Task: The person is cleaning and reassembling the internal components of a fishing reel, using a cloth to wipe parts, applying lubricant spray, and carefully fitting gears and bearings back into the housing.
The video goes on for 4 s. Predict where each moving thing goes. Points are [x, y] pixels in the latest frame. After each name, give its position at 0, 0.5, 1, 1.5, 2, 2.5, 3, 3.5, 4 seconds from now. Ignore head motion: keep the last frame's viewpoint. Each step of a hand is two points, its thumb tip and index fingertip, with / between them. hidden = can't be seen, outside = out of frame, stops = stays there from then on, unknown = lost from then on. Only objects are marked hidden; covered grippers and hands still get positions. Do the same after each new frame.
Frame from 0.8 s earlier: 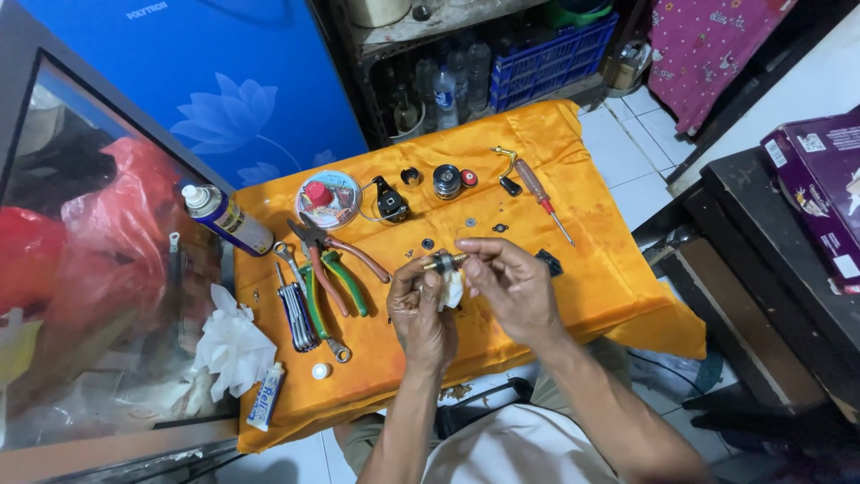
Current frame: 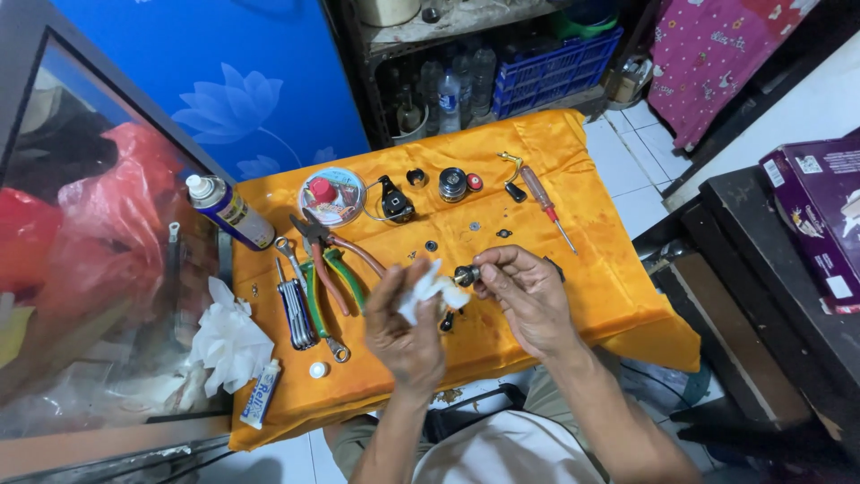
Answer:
brass pinion shaft with dark bearing: [466, 276] [469, 285] [467, 287] [460, 285] [455, 285] [468, 288] [468, 298] [466, 293] [454, 293]
stained white wiping tissue: [430, 292] [445, 292] [450, 300] [448, 300] [428, 299] [448, 303] [447, 319] [453, 308] [441, 307]
left hand: [430, 297]/[395, 269] [453, 301]/[443, 285] [447, 292]/[447, 283] [440, 290]/[438, 281] [422, 301]/[414, 288] [448, 309]/[436, 303] [448, 301]/[448, 295] [453, 305]/[446, 297] [440, 302]/[435, 295]
right hand: [486, 269]/[479, 260] [482, 293]/[482, 277] [478, 290]/[477, 278] [471, 290]/[470, 279] [473, 288]/[466, 275] [483, 285]/[471, 276] [482, 295]/[471, 286] [482, 294]/[473, 284] [465, 302]/[458, 289]

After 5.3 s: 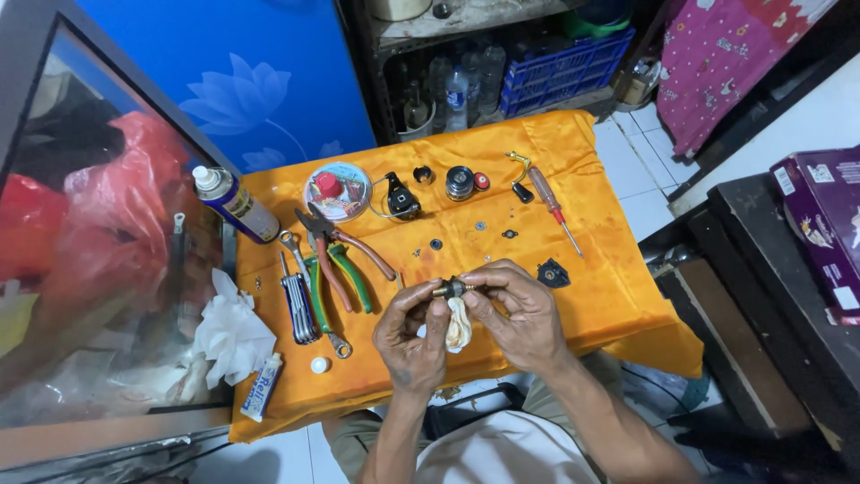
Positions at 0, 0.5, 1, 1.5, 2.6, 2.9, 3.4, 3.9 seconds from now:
stained white wiping tissue: [457, 324] [458, 315] [479, 287] [466, 307] [466, 305] [476, 302] [463, 287] [470, 312]
right hand: [467, 298]/[463, 280] [451, 332]/[471, 266] [493, 290]/[500, 272] [470, 302]/[467, 284] [473, 303]/[475, 285] [495, 282]/[491, 267] [467, 310]/[460, 298] [466, 309]/[464, 289]

